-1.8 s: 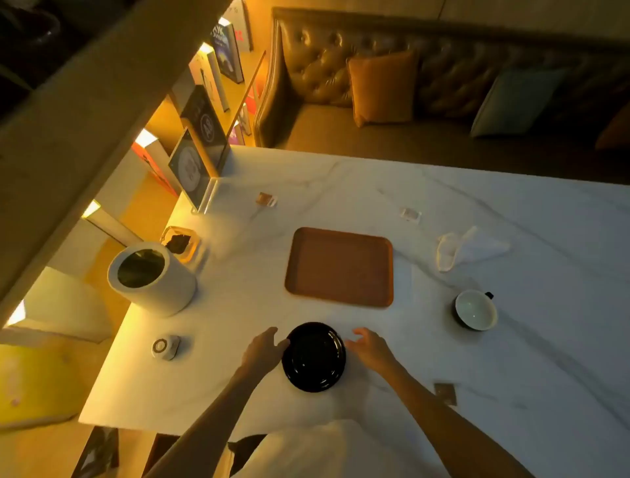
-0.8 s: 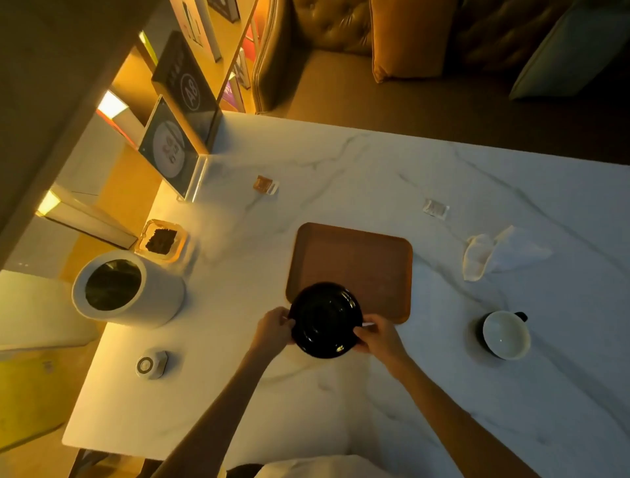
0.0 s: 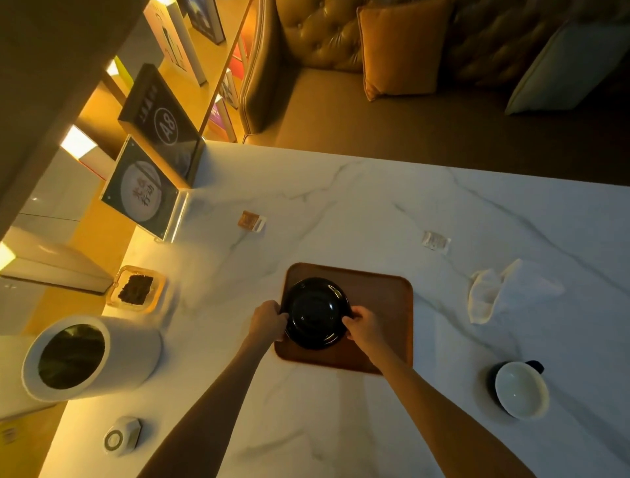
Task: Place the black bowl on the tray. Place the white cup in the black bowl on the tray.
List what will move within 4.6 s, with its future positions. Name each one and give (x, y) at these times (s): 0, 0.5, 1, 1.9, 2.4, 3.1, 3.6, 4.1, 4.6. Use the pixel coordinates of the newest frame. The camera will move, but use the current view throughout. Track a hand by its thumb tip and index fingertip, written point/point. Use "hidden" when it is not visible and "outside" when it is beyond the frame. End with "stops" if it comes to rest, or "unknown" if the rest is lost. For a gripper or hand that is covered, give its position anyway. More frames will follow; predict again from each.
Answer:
left hand: (284, 313)/(283, 316) (287, 309)/(282, 316) (286, 309)/(281, 319) (287, 310)/(280, 317) (263, 344)/(252, 350) (320, 476)/(307, 462) (384, 455)/(369, 447) (497, 396)/(477, 384) (514, 403)/(502, 372)
right hand: (345, 319)/(345, 312) (346, 316)/(346, 314) (347, 314)/(346, 314) (347, 315)/(345, 316) (383, 356)/(377, 357) outside outside (570, 411)/(567, 395) (547, 399)/(534, 380)

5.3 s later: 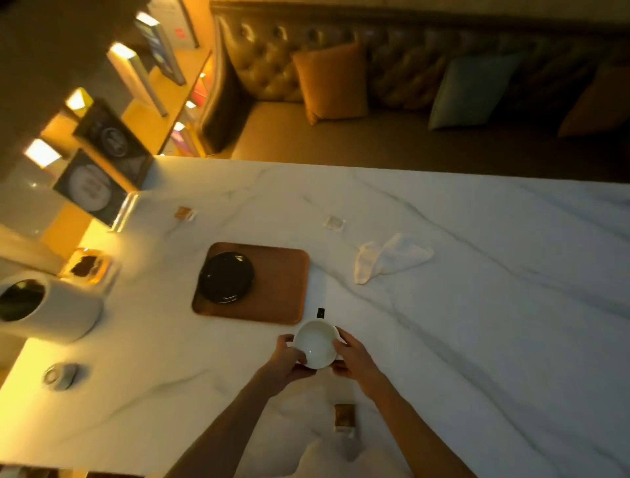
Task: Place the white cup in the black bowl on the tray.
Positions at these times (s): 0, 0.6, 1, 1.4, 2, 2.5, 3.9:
white cup with black handle: (317, 343) (203, 356) (201, 322) (218, 275) (226, 275) stops
left hand: (308, 364)/(299, 339) (192, 373)/(188, 347) (191, 326)/(188, 314) (207, 279)/(203, 268) (212, 277)/(212, 266) stops
right hand: (333, 338)/(331, 328) (214, 358)/(223, 341) (208, 326)/(220, 311) (227, 278)/(236, 267) (237, 275)/(245, 268) stops

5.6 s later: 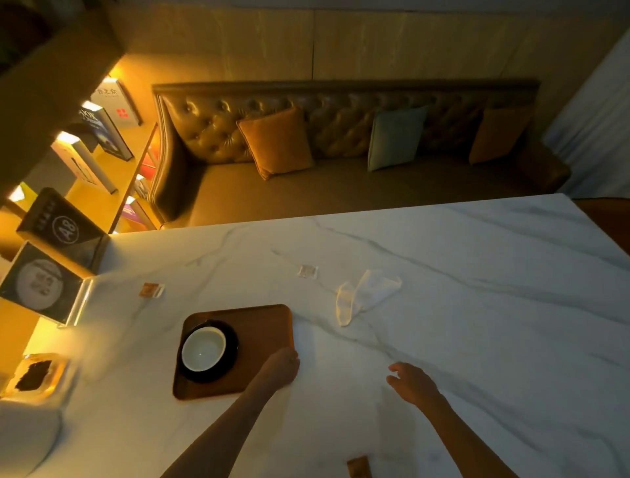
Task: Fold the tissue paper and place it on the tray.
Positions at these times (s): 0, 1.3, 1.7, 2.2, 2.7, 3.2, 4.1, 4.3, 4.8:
white tissue: (365, 295) (321, 300) (210, 280) (120, 276) (85, 244) (82, 279) (157, 232) (166, 254) (100, 217)
left hand: (294, 357)/(294, 357) (296, 268)/(299, 272) (117, 240)/(123, 237) outside outside outside (102, 300)/(115, 275) (89, 303)/(109, 284) outside
right hand: (387, 377)/(391, 368) (334, 288)/(338, 285) (267, 261)/(266, 261) (112, 212)/(70, 206) (1, 161)/outside outside outside (15, 144)/(20, 123) (110, 121)/(127, 109)

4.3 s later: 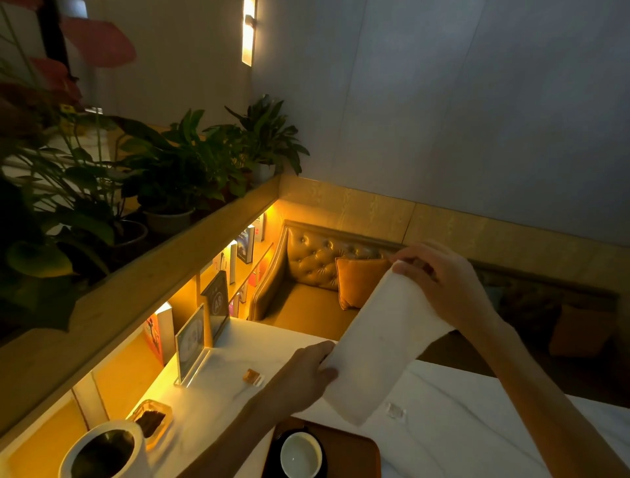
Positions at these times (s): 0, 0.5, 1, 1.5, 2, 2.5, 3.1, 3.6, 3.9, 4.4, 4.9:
white tissue: (384, 343) (355, 306) (338, 309) (330, 327) (325, 319) (322, 340) (338, 371) (351, 370) (352, 368) (354, 367) (364, 353)
left hand: (339, 359)/(346, 352) (286, 281)/(289, 284) (271, 269)/(273, 277) (330, 295)/(325, 296) (325, 324)/(342, 313) (300, 323)/(304, 319) (311, 362)/(316, 347) (302, 355)/(332, 358) (311, 355)/(329, 331) (300, 351)/(322, 354) (324, 374)/(335, 334)
right hand: (397, 268)/(394, 259) (425, 267)/(425, 262) (409, 278)/(408, 275) (337, 300)/(337, 290) (332, 317)/(335, 297) (356, 320)/(342, 314) (366, 370)/(357, 349) (388, 366)/(386, 369) (389, 359)/(382, 336) (389, 376)/(385, 371) (392, 379)/(392, 334)

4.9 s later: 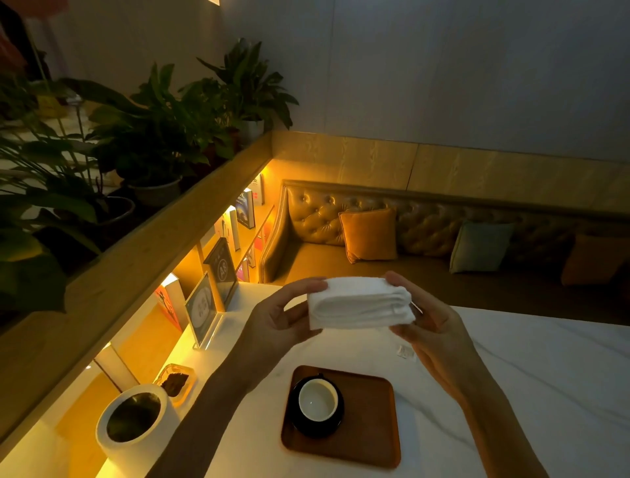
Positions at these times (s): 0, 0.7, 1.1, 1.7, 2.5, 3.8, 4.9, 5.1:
white tissue: (359, 303) (370, 356) (386, 382) (378, 439) (372, 456) (367, 458) (370, 455) (370, 451)
left hand: (320, 327)/(327, 286) (341, 332)/(349, 339) (363, 354)/(368, 358) (361, 402)/(363, 405) (358, 439)/(358, 421) outside/(361, 441) (361, 470)/(363, 426) (362, 465)/(365, 426)
right hand: (390, 325)/(388, 280) (409, 339)/(398, 337) (419, 359)/(411, 372) (400, 415)/(402, 418) (383, 429)/(384, 425) (372, 456)/(380, 432) (369, 476)/(378, 440) (372, 460)/(378, 435)

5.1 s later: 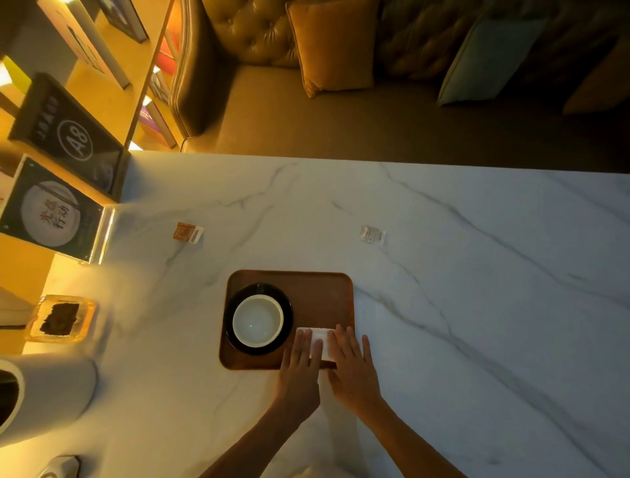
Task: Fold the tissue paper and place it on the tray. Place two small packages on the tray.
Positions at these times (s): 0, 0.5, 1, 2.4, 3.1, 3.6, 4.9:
small brown and white packet: (188, 233) (188, 233) (188, 233) (316, 227) (323, 242) (312, 247) (333, 466)
small brown and white packet: (372, 236) (372, 236) (372, 236) (369, 228) (363, 235) (323, 239) (335, 408)
left hand: (313, 376)/(316, 337) (255, 342)/(258, 349) (163, 233)/(167, 233) (322, 237)/(326, 231) (324, 245)/(329, 237) (311, 249)/(319, 247) outside/(370, 471)
right hand: (324, 369)/(331, 340) (325, 340)/(326, 338) (200, 223)/(205, 227) (368, 212)/(368, 210) (370, 226)/(366, 225) (325, 233)/(324, 227) (335, 452)/(336, 439)

